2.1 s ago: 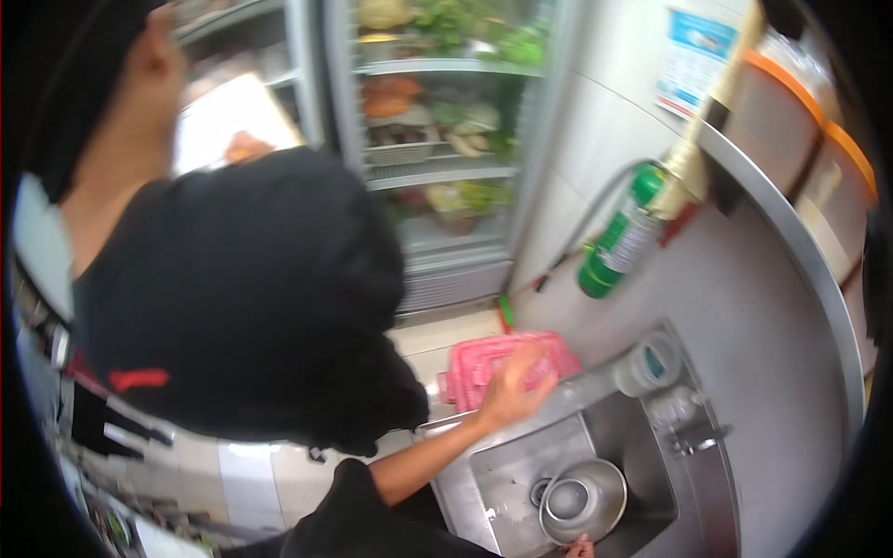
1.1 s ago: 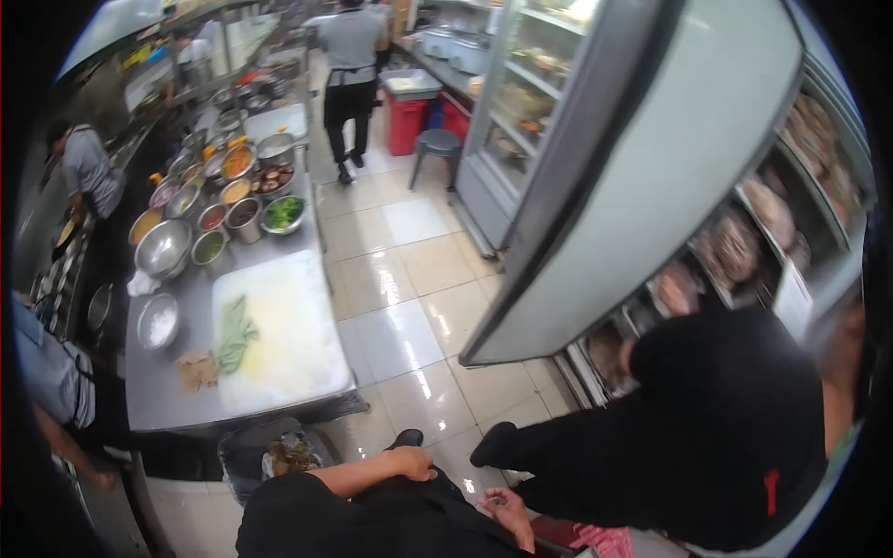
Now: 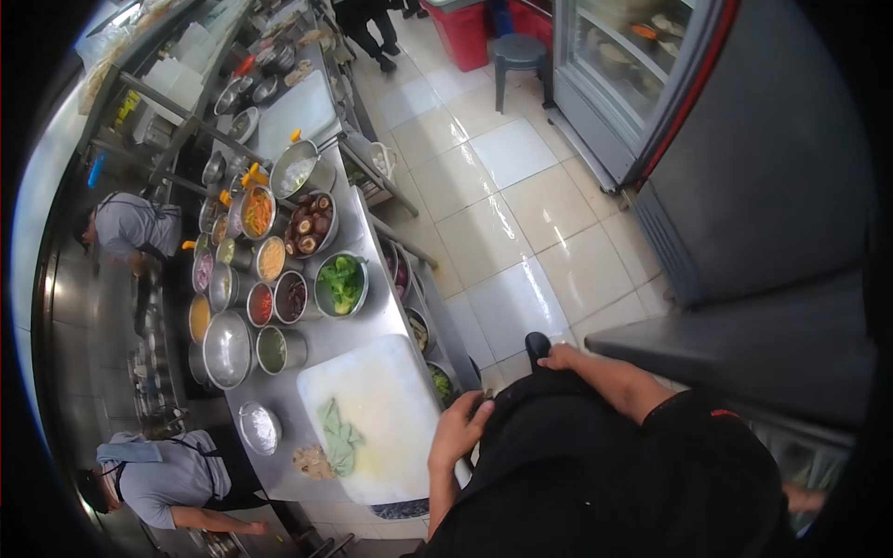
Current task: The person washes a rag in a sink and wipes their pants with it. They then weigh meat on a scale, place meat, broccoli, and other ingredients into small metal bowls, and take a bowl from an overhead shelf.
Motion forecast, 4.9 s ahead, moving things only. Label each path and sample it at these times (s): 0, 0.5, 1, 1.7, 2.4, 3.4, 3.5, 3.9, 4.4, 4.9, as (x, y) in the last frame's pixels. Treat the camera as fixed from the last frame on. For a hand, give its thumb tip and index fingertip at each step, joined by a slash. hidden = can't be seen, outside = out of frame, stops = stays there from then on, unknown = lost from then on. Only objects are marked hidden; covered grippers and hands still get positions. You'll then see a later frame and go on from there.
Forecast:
small steel bowl: (244, 126) (244, 126) (244, 126) (244, 126) (235, 165) (274, 101) (274, 101) (274, 101) hidden hidden
small steel bowl: (268, 89) (268, 89) (268, 89) (268, 89) (268, 89) (268, 89) (267, 96) (276, 80) (299, 128) (290, 121)
steel bowl with food residue: hidden (213, 168) (213, 168) (213, 168) hidden hidden hidden hidden (248, 141) (284, 81)
left hand: (489, 403)/(479, 393) (429, 296)/(427, 305) (384, 117)/(382, 129) (289, 101)/(291, 111) (239, 171)/(248, 178) (240, 141)/(249, 153) (229, 159)/(235, 167) (231, 184)/(232, 188) (253, 164)/(250, 169) (313, 90)/(315, 99)
right hand: (535, 362)/(553, 356) (464, 232)/(472, 233) (581, 236)/(584, 234) (415, 76)/(417, 77) (476, 95)/(477, 95) (275, 82)/(279, 83) (274, 87)/(278, 89) (273, 56)/(273, 59) (264, 51)/(265, 46) (278, 86)/(280, 87)

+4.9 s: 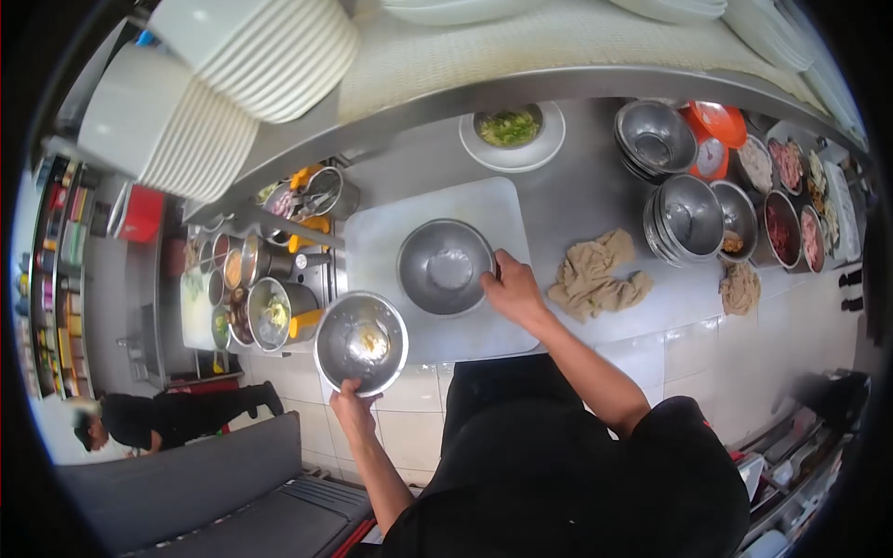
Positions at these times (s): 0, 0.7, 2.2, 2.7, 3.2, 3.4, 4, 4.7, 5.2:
small steel bowl: (446, 266) (358, 418) (219, 410) (156, 330) (161, 336) (156, 336) (164, 335) (143, 330) hidden
steel bowl with food residue: (361, 343) (324, 454) (196, 413) (139, 344) (145, 337) (142, 336) hidden hidden hidden
shallow shiny steel bowl: (189, 229) (189, 229) (210, 203) (173, 298) (149, 339) hidden hidden hidden hidden
left hand: (354, 375)/(358, 367) (348, 458)/(350, 452) (216, 426)/(217, 423) (157, 350)/(157, 343) (159, 351)/(162, 347) (155, 349)/(156, 345) (169, 337)/(171, 340) (152, 323)/(154, 321) (187, 348)/(194, 348)
right hand: (486, 272)/(495, 270) (322, 409)/(330, 392) (225, 207)/(229, 196) (182, 287)/(185, 288) (162, 327)/(164, 328) (155, 324)/(159, 327) (203, 359)/(213, 359) (226, 365)/(232, 370) (221, 383)/(221, 380)

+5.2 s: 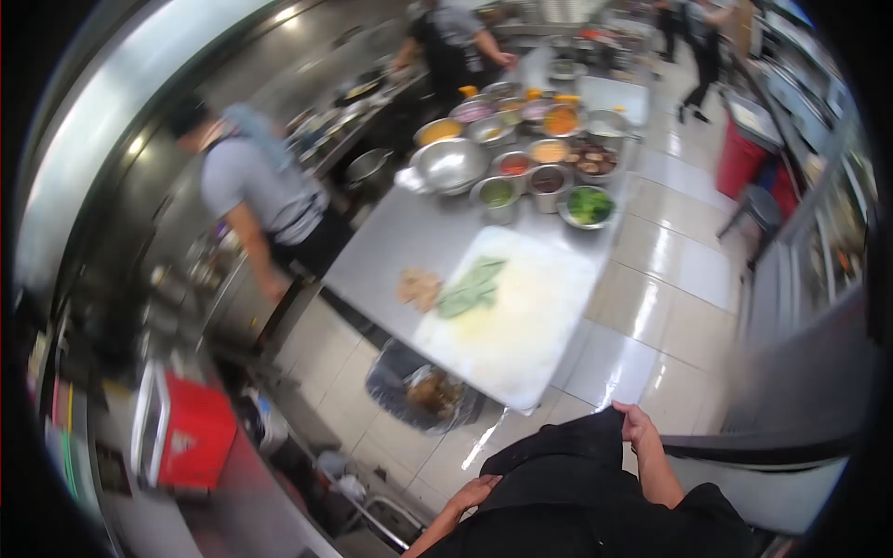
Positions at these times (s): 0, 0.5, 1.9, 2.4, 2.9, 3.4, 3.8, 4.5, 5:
left hand: (501, 473)/(502, 476) (571, 408)/(564, 408) (676, 207)/(660, 213) (704, 105)/(700, 106) (672, 126)/(663, 136) (665, 97)/(659, 106) (669, 76)/(662, 82) (660, 40)/(659, 46) (655, 31)/(654, 37)
right hand: (612, 399)/(604, 406) (720, 243)/(715, 222) (778, 44)/(771, 39) (763, 71)/(765, 74) (710, 84)/(711, 83) (695, 90)/(697, 95) (705, 96)/(708, 102) (649, 21)/(647, 21) outside

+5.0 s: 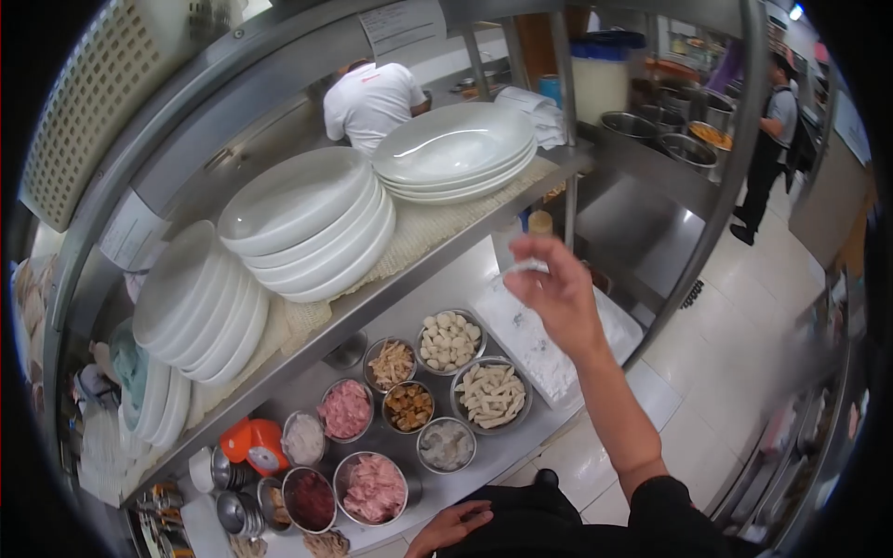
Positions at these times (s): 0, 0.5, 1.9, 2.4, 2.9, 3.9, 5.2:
steel mixing bowl: (221, 467) (221, 467) (221, 467) (221, 467) (221, 467) (191, 478) (228, 447)
portion of raw red meat: hidden hidden hidden hidden hidden (299, 492) (227, 447)
right hand: (510, 280)/(518, 247) (452, 1)/(424, 24) unknown

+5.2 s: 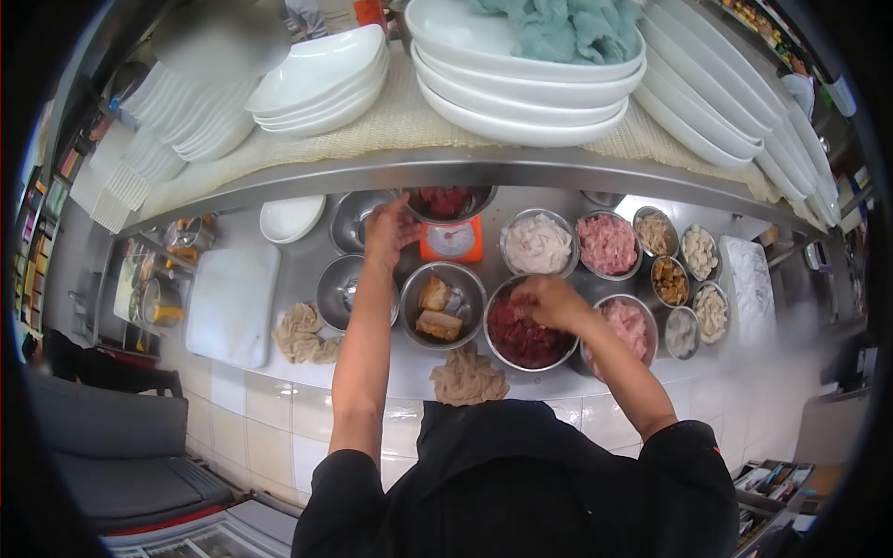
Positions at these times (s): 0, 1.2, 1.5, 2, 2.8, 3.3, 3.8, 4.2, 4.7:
steel mixing bowl: (448, 201) (335, 232) (207, 347) (185, 314) (111, 265) (133, 246) (118, 247) hidden hidden
portion of raw red meat: (445, 199) (338, 235) (213, 346) (188, 313) hidden hidden hidden hidden hidden
small steel bowl: (345, 290) (345, 290) (355, 290) (387, 289) (218, 308) (170, 323) (178, 370) (216, 398) (231, 392)
left hand: (406, 192)/(404, 202) (295, 255)/(295, 249) (200, 368)/(197, 357) (178, 333)/(175, 332) (112, 273)/(111, 272) (132, 249)/(133, 246) (115, 277)/(118, 278) (191, 380)/(198, 382) (221, 402)/(223, 400)
right hand: (519, 304)/(518, 294) (423, 391)/(423, 381) (375, 292)/(390, 267) (418, 267)/(426, 262) (229, 306)/(231, 307) (173, 334)/(171, 338) (181, 381)/(183, 386) (224, 407)/(229, 409) (244, 390)/(247, 391)

